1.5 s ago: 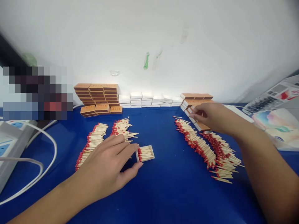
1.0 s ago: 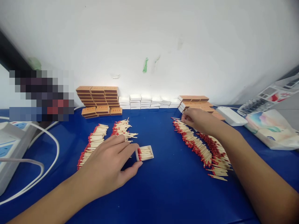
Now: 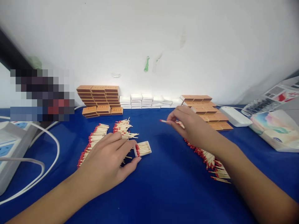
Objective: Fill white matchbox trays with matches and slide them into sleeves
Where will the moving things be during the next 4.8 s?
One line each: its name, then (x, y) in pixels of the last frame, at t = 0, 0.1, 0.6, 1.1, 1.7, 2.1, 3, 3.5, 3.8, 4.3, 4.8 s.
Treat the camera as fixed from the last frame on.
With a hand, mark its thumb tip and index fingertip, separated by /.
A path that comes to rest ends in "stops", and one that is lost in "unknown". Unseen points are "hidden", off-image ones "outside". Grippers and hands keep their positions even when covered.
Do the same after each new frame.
red-tipped wooden match: (165, 121) (156, 130) (142, 146) hidden hidden hidden hidden hidden hidden hidden hidden
red-tipped wooden match: hidden hidden hidden hidden hidden hidden (184, 121) (150, 141) (145, 145) (145, 144) hidden
right hand: (168, 122)/(169, 125) (161, 129)/(161, 132) (148, 145)/(149, 150) (187, 117)/(188, 121) (188, 121)/(191, 125) (189, 122)/(190, 126) (186, 122)/(191, 127) (155, 140)/(158, 143) (149, 143)/(151, 148) (150, 143)/(150, 146) (159, 133)/(157, 136)

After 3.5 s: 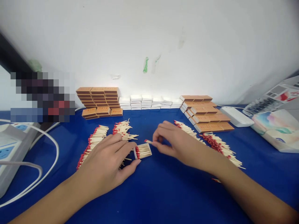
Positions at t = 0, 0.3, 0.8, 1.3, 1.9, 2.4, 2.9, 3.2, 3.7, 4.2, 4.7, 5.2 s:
red-tipped wooden match: (150, 142) (145, 147) (145, 146) hidden hidden hidden hidden hidden hidden hidden hidden hidden
red-tipped wooden match: hidden hidden hidden hidden (179, 122) (179, 122) (179, 120) (179, 121) (179, 121) (178, 122) (144, 146) (143, 147)
right hand: (155, 142)/(158, 145) (149, 145)/(151, 150) (150, 145)/(150, 148) (159, 134)/(157, 137) (183, 121)/(184, 123) (183, 122)/(184, 124) (183, 120)/(184, 122) (182, 121)/(184, 123) (181, 122)/(186, 125) (180, 120)/(184, 124) (152, 146)/(153, 150) (149, 150)/(150, 154)

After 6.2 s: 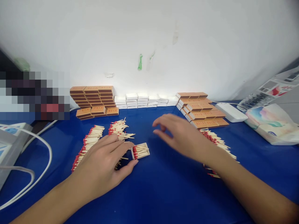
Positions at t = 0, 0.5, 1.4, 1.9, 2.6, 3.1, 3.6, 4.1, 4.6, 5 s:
red-tipped wooden match: hidden hidden (177, 117) (177, 118) (140, 147) (140, 148) (140, 147) hidden hidden hidden
right hand: (156, 133)/(153, 133) (189, 122)/(188, 125) (182, 119)/(183, 121) (183, 120)/(183, 122) (152, 150)/(151, 155) (147, 152)/(148, 157) (147, 147)/(147, 151) (146, 144)/(146, 147) (143, 146)/(142, 149) (143, 148)/(140, 151)

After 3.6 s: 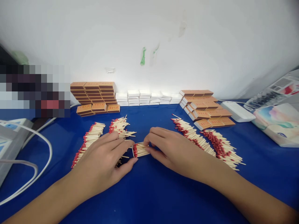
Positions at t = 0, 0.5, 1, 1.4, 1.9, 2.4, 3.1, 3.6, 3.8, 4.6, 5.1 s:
white matchbox tray: (141, 149) (142, 149) (142, 150) (141, 150) (141, 150) (139, 150) (148, 132) (148, 133) (148, 132) (145, 128) (145, 130)
orange matchbox sleeve: (84, 109) (84, 109) (84, 109) (84, 109) (84, 109) (84, 109) (82, 107) (84, 108) (84, 109) (126, 136) (126, 135)
left hand: (134, 154)/(134, 146) (134, 155)/(134, 145) (133, 155)/(133, 148) (133, 155)/(132, 148) (133, 154)/(132, 148) (136, 156)/(132, 149) (92, 108)/(78, 111) unknown
right hand: (148, 146)/(148, 150) (147, 143)/(148, 146) (144, 145)/(143, 148) (144, 147)/(141, 150) (144, 147)/(140, 150) (142, 150)/(138, 147) (150, 138)/(152, 132) (151, 138)/(151, 132) (150, 138)/(151, 131) (146, 133)/(148, 124) (146, 139)/(148, 126)

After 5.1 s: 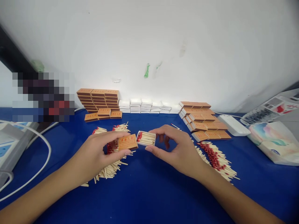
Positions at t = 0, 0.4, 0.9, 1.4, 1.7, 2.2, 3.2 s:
white matchbox tray: (146, 139) (145, 144) (145, 145) (146, 144) (147, 145) (147, 145) hidden
orange matchbox sleeve: (128, 142) (127, 143) (128, 144) (129, 145) (129, 146) (130, 146) (135, 148)
left hand: (131, 150)/(131, 135) (130, 150)/(130, 134) (130, 150)/(131, 135) (131, 155)/(131, 138) (132, 155)/(132, 140) (132, 155)/(131, 139) (139, 164)/(135, 138)
right hand: (147, 148)/(149, 136) (146, 155)/(145, 141) (145, 156)/(144, 142) (147, 154)/(144, 136) (149, 154)/(139, 145) (148, 154)/(139, 147) (143, 156)/(138, 135)

